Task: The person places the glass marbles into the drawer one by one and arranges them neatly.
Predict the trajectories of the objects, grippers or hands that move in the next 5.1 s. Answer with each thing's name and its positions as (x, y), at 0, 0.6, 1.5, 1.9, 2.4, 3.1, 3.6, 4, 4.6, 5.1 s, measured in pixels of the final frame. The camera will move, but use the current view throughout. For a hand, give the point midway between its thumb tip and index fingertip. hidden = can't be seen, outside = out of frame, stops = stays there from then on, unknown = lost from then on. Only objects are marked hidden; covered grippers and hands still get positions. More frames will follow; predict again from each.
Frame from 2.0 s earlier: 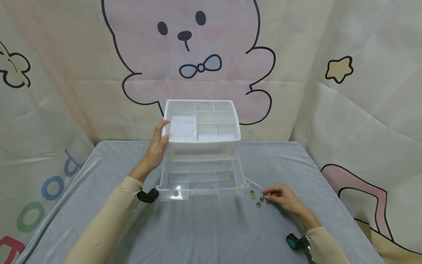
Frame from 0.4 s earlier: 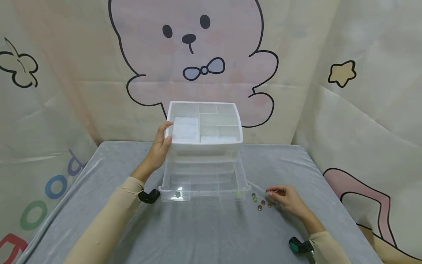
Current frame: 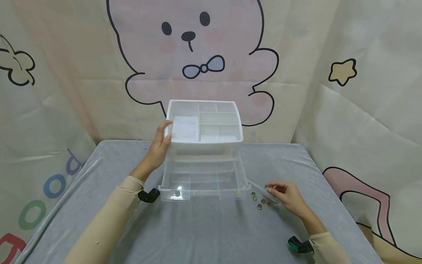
green glass marble: (266, 187) (264, 179) (258, 172) (253, 171) (242, 172) (229, 173) (219, 175) (215, 177) (206, 187) (206, 187)
right hand: (270, 190) (270, 182) (266, 175) (260, 174) (247, 175) (233, 174) (222, 177) (218, 179) (221, 177) (227, 171)

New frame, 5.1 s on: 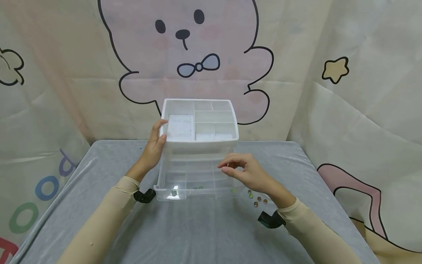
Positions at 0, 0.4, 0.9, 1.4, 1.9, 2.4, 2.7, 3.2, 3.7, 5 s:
right hand: (223, 170) (231, 166) (245, 165) (255, 170) (262, 177) (267, 186) (270, 191) (271, 199) (270, 203) (268, 202)

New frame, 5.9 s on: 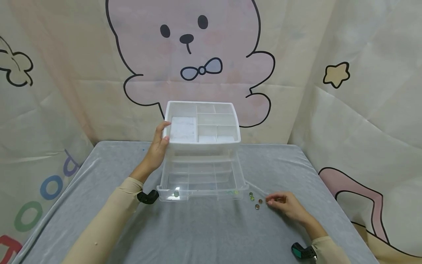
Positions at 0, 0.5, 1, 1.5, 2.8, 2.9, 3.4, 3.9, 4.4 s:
red-orange glass marble: (267, 201) (268, 193) (265, 188) (261, 182) (247, 174) (245, 174) (237, 173) (227, 174) (216, 177)
right hand: (271, 202) (272, 194) (269, 191) (266, 185) (251, 177) (249, 177) (241, 176) (230, 176) (219, 179)

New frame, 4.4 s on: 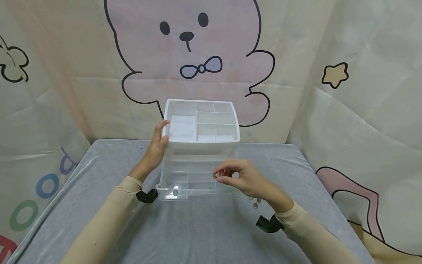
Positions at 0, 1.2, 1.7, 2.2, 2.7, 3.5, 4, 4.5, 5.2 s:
red-orange glass marble: (216, 176) (217, 188) stops
right hand: (218, 178) (210, 183) (214, 177) (224, 171) (235, 167) (251, 167) (255, 173) (256, 176) (257, 186)

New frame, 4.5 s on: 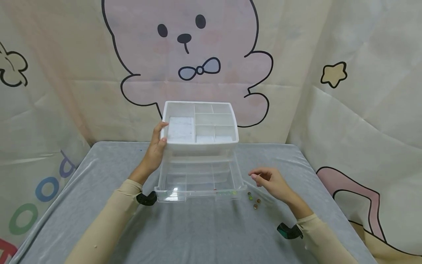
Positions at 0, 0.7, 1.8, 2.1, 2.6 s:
right hand: (255, 177) (256, 187) (262, 200) stops

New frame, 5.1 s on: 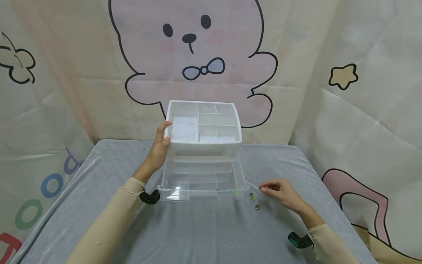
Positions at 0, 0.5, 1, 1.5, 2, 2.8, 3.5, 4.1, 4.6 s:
amber glass marble: (260, 188) (259, 184) (257, 179) (253, 175) (246, 173) (234, 177) (220, 179) (213, 179) (211, 179)
right hand: (264, 191) (263, 187) (261, 182) (258, 178) (250, 176) (237, 180) (222, 183) (216, 183) (213, 182)

